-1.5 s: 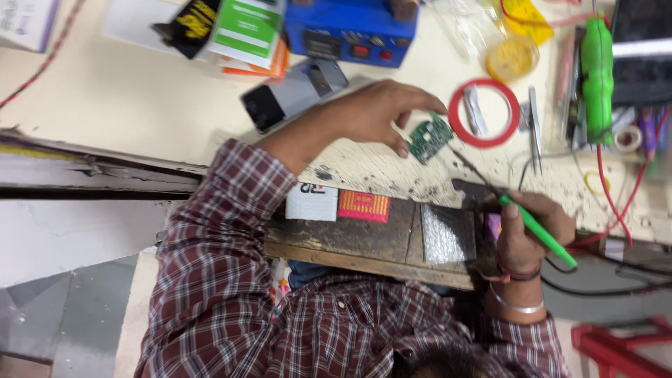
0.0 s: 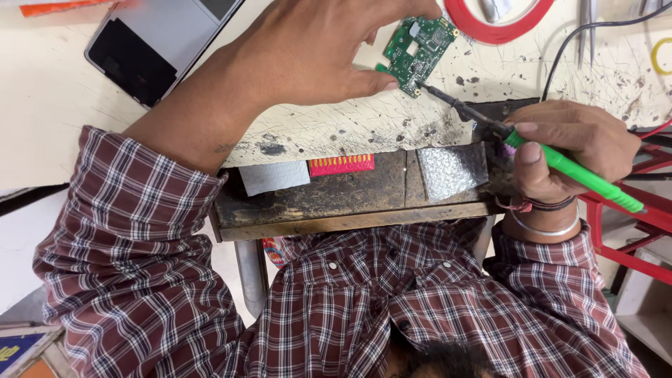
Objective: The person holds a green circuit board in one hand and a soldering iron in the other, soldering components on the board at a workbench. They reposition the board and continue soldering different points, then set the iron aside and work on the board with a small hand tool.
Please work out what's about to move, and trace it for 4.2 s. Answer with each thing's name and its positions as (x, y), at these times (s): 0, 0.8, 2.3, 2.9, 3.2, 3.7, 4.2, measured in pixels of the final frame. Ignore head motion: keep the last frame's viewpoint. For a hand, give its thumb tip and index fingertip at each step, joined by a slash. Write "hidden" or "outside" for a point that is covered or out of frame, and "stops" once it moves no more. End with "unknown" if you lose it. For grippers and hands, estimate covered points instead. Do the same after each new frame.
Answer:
green circuit board: (417, 53) (419, 50) (420, 49) (420, 48) (420, 48) (414, 38) (411, 40)
green-handled soldering iron: (530, 148) (527, 144) (525, 140) (526, 135) (523, 140) (588, 131) hidden
left hand: (390, 87)/(426, 13) (393, 83)/(430, 13) (396, 76)/(436, 6) (395, 77)/(434, 9) (392, 79)/(430, 9) (390, 80)/outside (382, 82)/outside
right hand: (528, 137)/(536, 124) (525, 135)/(533, 121) (523, 129)/(531, 116) (526, 130)/(534, 117) (523, 130)/(528, 118) (610, 154)/(630, 118) outside

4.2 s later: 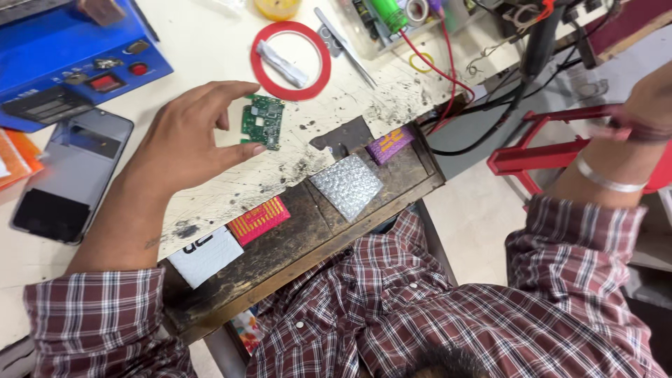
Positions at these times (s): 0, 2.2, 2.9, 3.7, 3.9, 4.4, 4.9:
green circuit board: (262, 122) (270, 123) (272, 120) (275, 125) stops
metal tweezers: (344, 47) (344, 47) (396, 70) (335, 137) (333, 142) stops
left hand: (259, 155)/(255, 88) (269, 152)/(265, 92) (272, 152)/(266, 86) (279, 151)/(271, 92) (281, 151)/(273, 96) (279, 154)/(274, 102) (278, 156)/(272, 103)
right hand: outside/(661, 36) (349, 46)/(360, 29) (370, 84)/(377, 68) (309, 141)/(309, 136) (307, 147)/(304, 141) stops

